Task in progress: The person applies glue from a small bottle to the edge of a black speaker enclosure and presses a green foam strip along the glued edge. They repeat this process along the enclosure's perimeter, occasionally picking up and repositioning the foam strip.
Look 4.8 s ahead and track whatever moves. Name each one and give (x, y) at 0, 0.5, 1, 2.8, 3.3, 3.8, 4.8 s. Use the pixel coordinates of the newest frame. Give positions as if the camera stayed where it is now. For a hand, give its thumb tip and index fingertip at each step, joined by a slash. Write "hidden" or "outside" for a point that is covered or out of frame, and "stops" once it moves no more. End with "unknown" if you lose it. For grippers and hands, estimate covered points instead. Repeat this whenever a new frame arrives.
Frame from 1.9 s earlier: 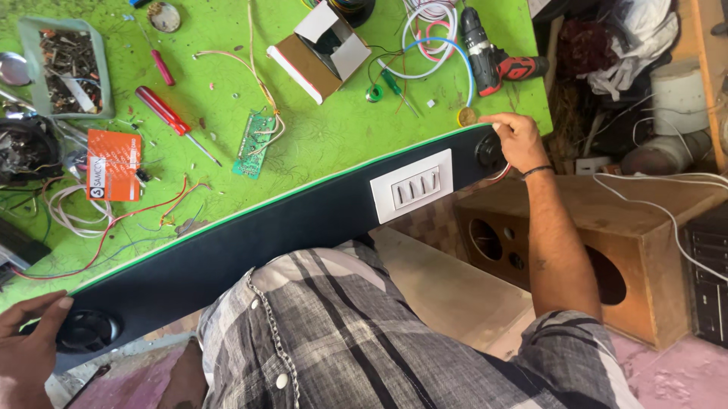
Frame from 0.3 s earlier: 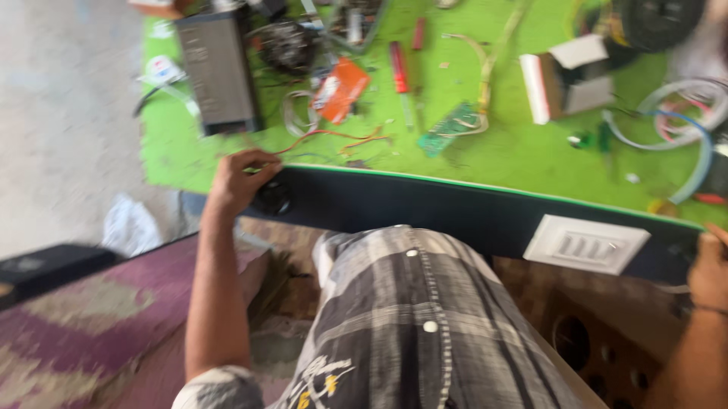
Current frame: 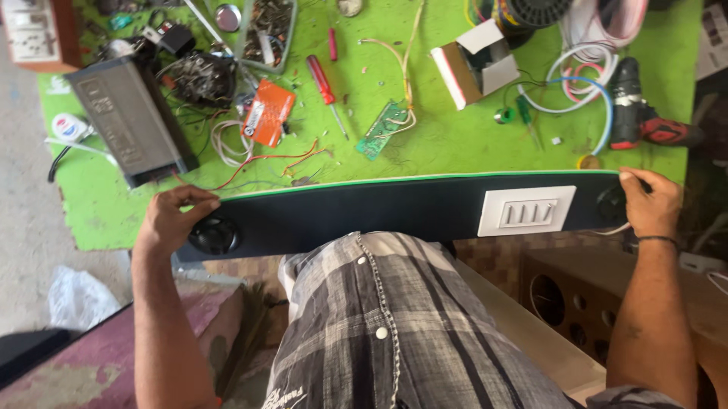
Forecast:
long black speaker enclosure: (409, 212) (415, 212) (422, 212) (377, 224) (374, 230) (362, 223) (324, 229)
green foam strip: (415, 177) (420, 180) (271, 186) (217, 208) (214, 207) (209, 211) (210, 213)
right hand: (627, 176)/(627, 170) (625, 176)/(626, 172) (306, 194)/(302, 168) (222, 207)/(223, 200) (219, 209)/(222, 202) (216, 212)/(219, 206) (220, 218)/(218, 209)

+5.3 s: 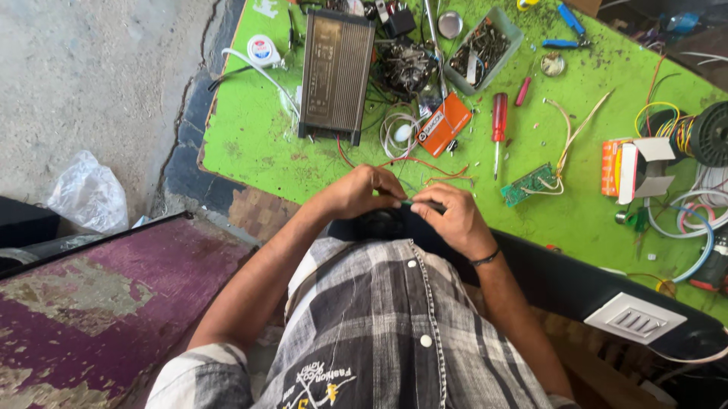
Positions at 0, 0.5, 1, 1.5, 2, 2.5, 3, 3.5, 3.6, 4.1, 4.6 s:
long black speaker enclosure: (529, 276) (534, 269) (535, 267) (535, 266) (533, 267) (533, 268) (534, 268) (537, 265) (538, 264) (537, 264) (528, 258)
green foam strip: (407, 203) (408, 195) (409, 194) (408, 195) (408, 196) (412, 197) (412, 197) (412, 195) (412, 194) (430, 198) (430, 190)
left hand: (396, 200)/(403, 194) (396, 195)/(405, 190) (401, 195)/(404, 191) (402, 193)/(405, 190) (382, 189)/(403, 191) (381, 189)/(404, 191) (381, 189)/(403, 190) (393, 196)/(403, 191) (398, 199)/(401, 193) (402, 198)/(402, 194) (397, 187)/(406, 187)
right hand: (415, 208)/(417, 200) (416, 197)/(416, 192) (415, 197)/(416, 193) (415, 196)/(416, 193) (415, 197)/(416, 192) (422, 204)/(420, 193) (422, 204)/(420, 194) (422, 201)/(421, 192) (422, 200)/(421, 192) (426, 163)/(429, 138) (395, 146)/(388, 129)

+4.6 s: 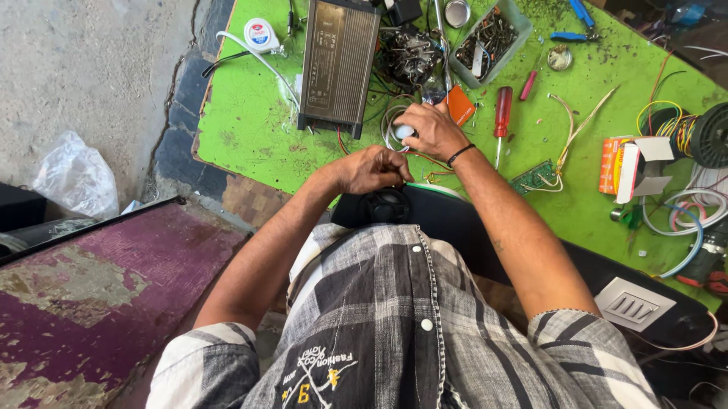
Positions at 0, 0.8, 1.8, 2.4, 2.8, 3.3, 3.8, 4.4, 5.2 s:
long black speaker enclosure: (529, 259) (534, 257) (522, 262) (517, 258) stops
small white glue bottle: (405, 132) (463, 205) (435, 205) stops
right hand: (398, 141)/(391, 123) (459, 214)/(471, 193) (433, 214)/(440, 193) stops

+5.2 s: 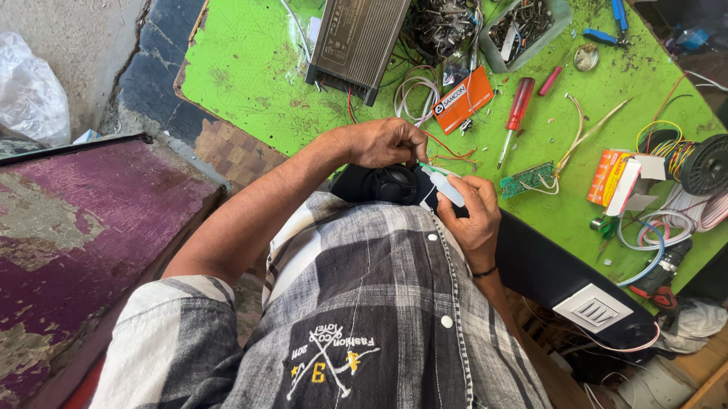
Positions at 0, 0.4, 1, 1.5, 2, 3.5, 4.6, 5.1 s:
small white glue bottle: (447, 189) (448, 188) (448, 193) (448, 191) (451, 193) (462, 193) (447, 190) (448, 190)
right hand: (439, 197)/(451, 176) (440, 197)/(454, 177) (439, 198)/(458, 184) (437, 196)/(455, 181) (443, 199)/(459, 181) (449, 199)/(470, 185) (438, 196)/(455, 180) (439, 197)/(456, 181)

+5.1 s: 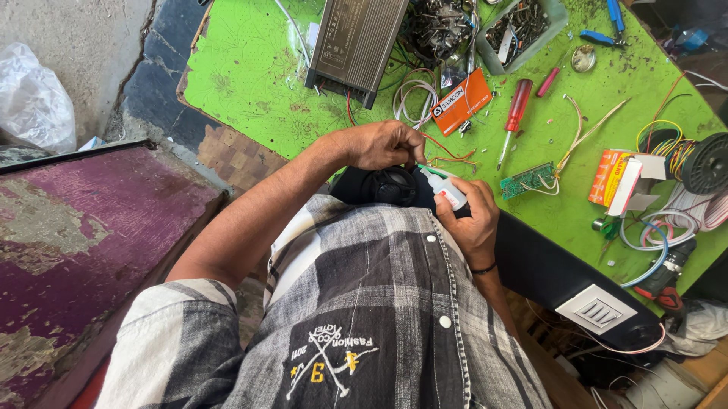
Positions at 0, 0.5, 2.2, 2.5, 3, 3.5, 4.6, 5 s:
long black speaker enclosure: (519, 256) (506, 246) (402, 172) (499, 259) (501, 263) stops
green foam strip: (438, 172) (443, 175) hidden (441, 192) (441, 202) (449, 189) stops
small white glue bottle: (447, 191) (537, 161) (480, 101) (480, 101) (484, 100) (563, 142) (568, 166) (552, 177)
left hand: (408, 161)/(419, 167) (411, 163)/(419, 165) (429, 179)/(425, 166) (411, 189)/(411, 180) (410, 200)/(407, 190) (415, 184)/(412, 176) stops
right hand: (438, 198)/(454, 182) (525, 168)/(544, 151) (474, 115)/(482, 93) (492, 121)/(503, 109) (470, 99)/(503, 70) (576, 142)/(569, 133) (558, 184)/(588, 158) (548, 190)/(577, 170)

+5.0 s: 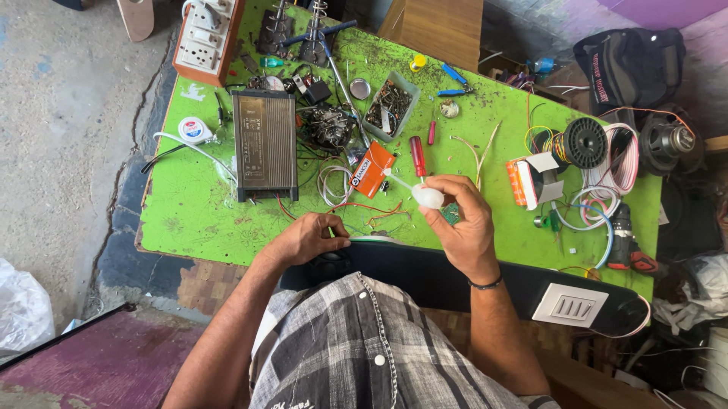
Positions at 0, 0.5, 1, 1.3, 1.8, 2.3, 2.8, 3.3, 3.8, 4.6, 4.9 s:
long black speaker enclosure: (457, 282) (459, 282) (471, 284) (477, 271) (477, 271) (476, 249) (468, 242) (459, 242) stops
green foam strip: (373, 239) (374, 240) (381, 235) (377, 228) (373, 209) hidden hidden hidden hidden hidden hidden
small white glue bottle: (429, 197) (424, 204) (432, 205) (428, 202) (410, 192) (382, 191) (372, 196) (379, 193) (382, 230) (372, 273) (375, 272)
thin pink-handled screwdriver: (431, 132) (431, 132) (431, 132) (431, 132) (431, 132) (431, 132) (431, 132) (429, 139) (493, 229) (456, 285) (450, 283)
left hand: (347, 244)/(343, 241) (347, 245)/(344, 241) (344, 246)/(343, 239) (339, 224)/(341, 220) (355, 198)/(346, 180) (383, 198)/(385, 184) (379, 196)/(376, 184) (387, 196)/(390, 187) (398, 239)/(401, 226) (384, 287)/(386, 272) (389, 288)/(388, 275)
right hand: (421, 206)/(428, 184) (419, 210)/(423, 191) (424, 212)/(433, 199) (421, 209)/(429, 196) (407, 202)/(412, 187) (387, 203)/(387, 188) (384, 203)/(376, 188) (430, 126)/(424, 120) (444, 222)/(455, 209) (402, 277)/(405, 271) (400, 275)/(400, 267)

